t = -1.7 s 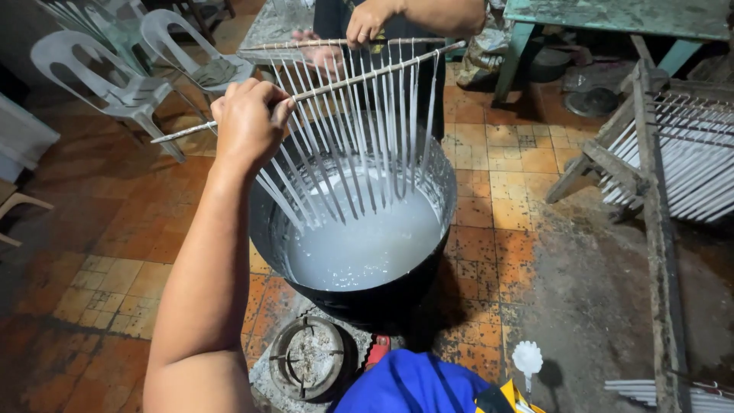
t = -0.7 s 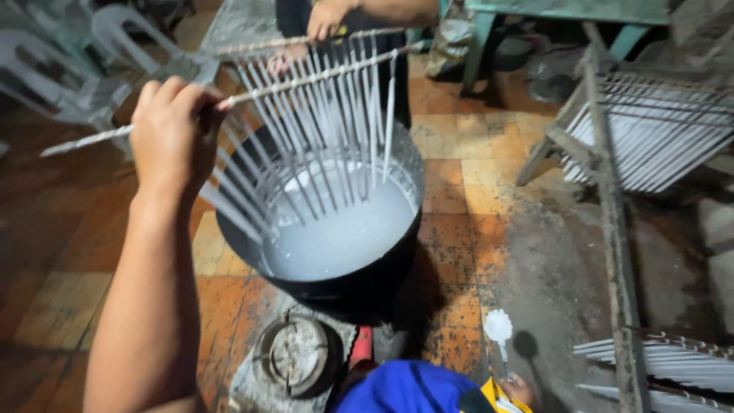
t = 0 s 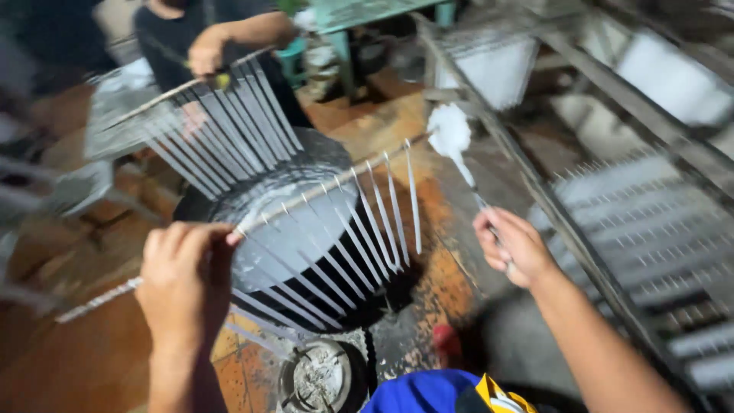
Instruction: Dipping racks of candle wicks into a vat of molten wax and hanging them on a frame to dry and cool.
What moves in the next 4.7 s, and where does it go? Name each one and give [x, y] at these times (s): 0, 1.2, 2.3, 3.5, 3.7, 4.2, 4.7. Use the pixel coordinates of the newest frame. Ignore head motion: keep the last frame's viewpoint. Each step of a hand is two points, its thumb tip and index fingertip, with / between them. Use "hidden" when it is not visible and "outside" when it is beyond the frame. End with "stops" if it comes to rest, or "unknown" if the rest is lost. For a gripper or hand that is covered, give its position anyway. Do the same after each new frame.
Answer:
wooden rod with hanging white candles: [287, 239] outside outside outside outside outside outside
wax-coated ladle: [470, 181] outside hidden outside outside outside outside
left hand: [238, 235]/[229, 238] outside outside outside outside outside outside/[733, 388]
right hand: [491, 214]/[480, 227] outside unknown

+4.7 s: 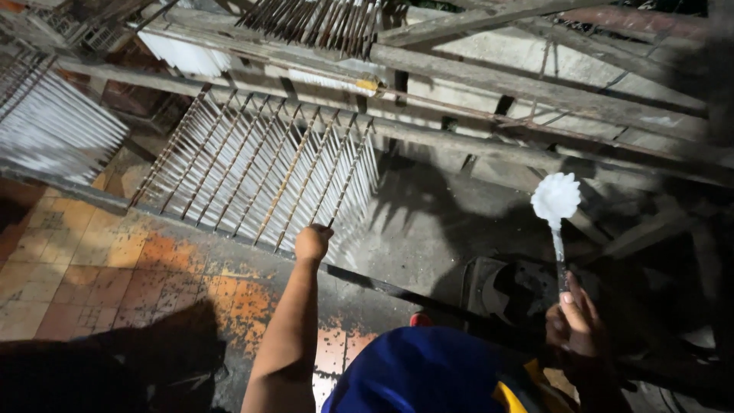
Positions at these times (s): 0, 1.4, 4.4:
wax-coated ladle: [559, 243] [546, 241] [244, 201]
left hand: [332, 231]/[329, 232] [335, 232]/[334, 233] outside
right hand: [565, 294]/[562, 271] [552, 286]/[553, 270] [260, 236]/[258, 224]

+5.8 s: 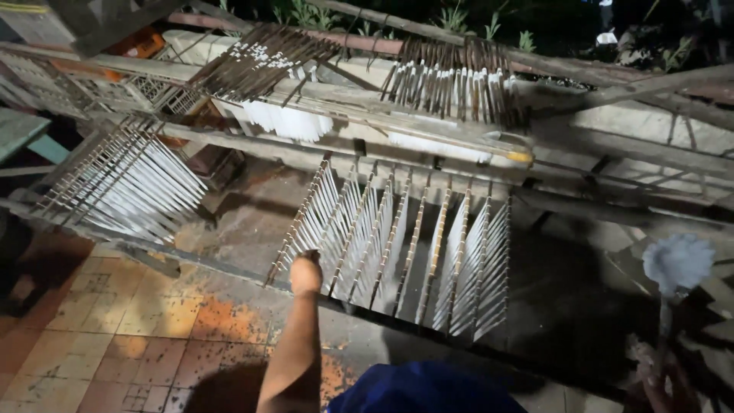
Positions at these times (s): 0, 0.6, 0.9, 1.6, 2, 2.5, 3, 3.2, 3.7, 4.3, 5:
wooden rod with hanging white candles: [334, 213] [334, 261] hidden hidden hidden hidden hidden hidden hidden hidden hidden
wax-coated ladle: [667, 312] [626, 214] [513, 186] outside outside outside outside hidden hidden outside outside
left hand: [317, 253]/[318, 253] [155, 233]/[135, 207] outside unknown
right hand: [647, 369]/[649, 352] [641, 275]/[617, 255] [540, 227]/[516, 226] outside outside outside outside outside unknown

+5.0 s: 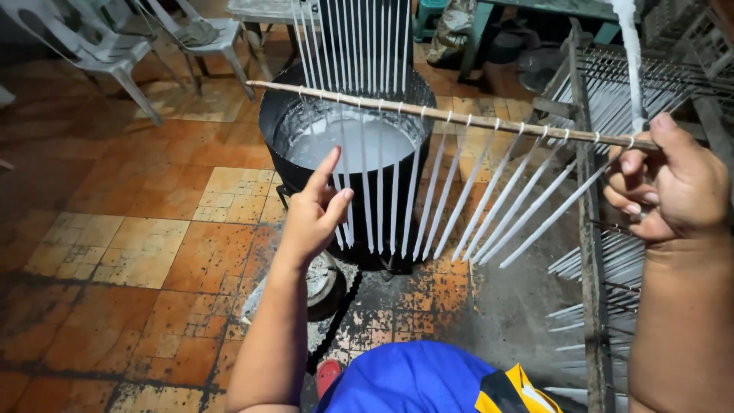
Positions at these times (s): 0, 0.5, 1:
wooden rod with hanging white candles: [430, 155] [454, 164] [432, 111]
wax-coated ladle: [634, 75] [648, 62] [613, 19]
left hand: [347, 193]/[336, 149] [381, 247]/[371, 219] [349, 235]/[351, 237]
right hand: [661, 118]/[630, 166] [679, 113]/[647, 162] [641, 71]/[619, 114]

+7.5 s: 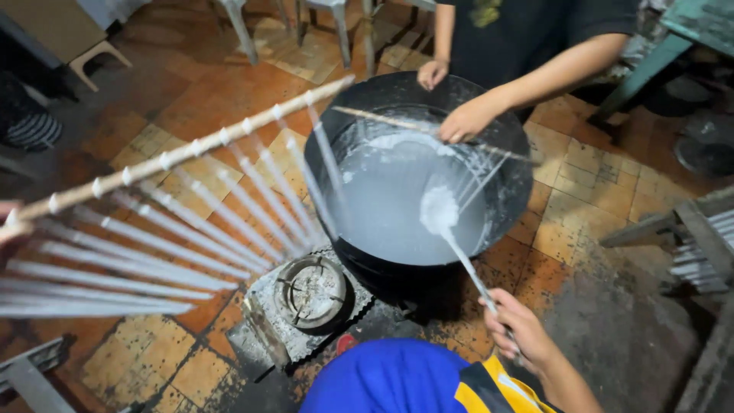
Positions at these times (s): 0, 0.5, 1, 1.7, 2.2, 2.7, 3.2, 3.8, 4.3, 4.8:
wooden rod with hanging white candles: hidden [390, 115] [428, 120] [410, 98] [414, 103] [415, 157] [417, 171] [411, 166] [413, 154] [425, 110]
wax-coated ladle: [462, 258] [559, 300] [582, 310] [562, 286] [564, 279] [567, 293] [559, 309] [537, 408] [545, 343] [569, 296]
right hand: [491, 309]/[479, 304] [556, 356]/[545, 346] [567, 364]/[558, 351] [545, 328]/[540, 319] [545, 321]/[540, 316] [545, 329]/[541, 323] [533, 342]/[530, 338] outside [518, 372]/[514, 369] [541, 339]/[542, 319]

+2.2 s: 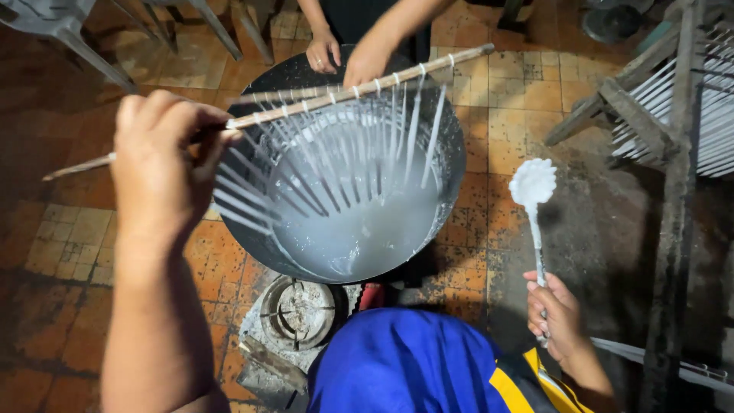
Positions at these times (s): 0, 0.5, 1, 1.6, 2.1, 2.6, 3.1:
wooden rod with hanging white candles: [307, 138] [342, 169] [355, 164] [348, 156] [344, 148] [332, 113] [322, 125]
wax-coated ladle: [536, 235] [542, 244] [540, 256] [548, 342] [537, 288] [545, 244] [538, 222]
left hand: [240, 131]/[217, 124] [314, 171]/[306, 167] [339, 161]/[338, 162] [334, 153]/[331, 156] [330, 143]/[326, 146] [308, 109]/[297, 111] [275, 101]/[260, 98]
right hand: [531, 286]/[525, 279] [534, 289]/[528, 282] [527, 300]/[522, 296] [523, 380]/[523, 373] [522, 328]/[518, 325] [533, 297]/[527, 275] [543, 269]/[532, 246]

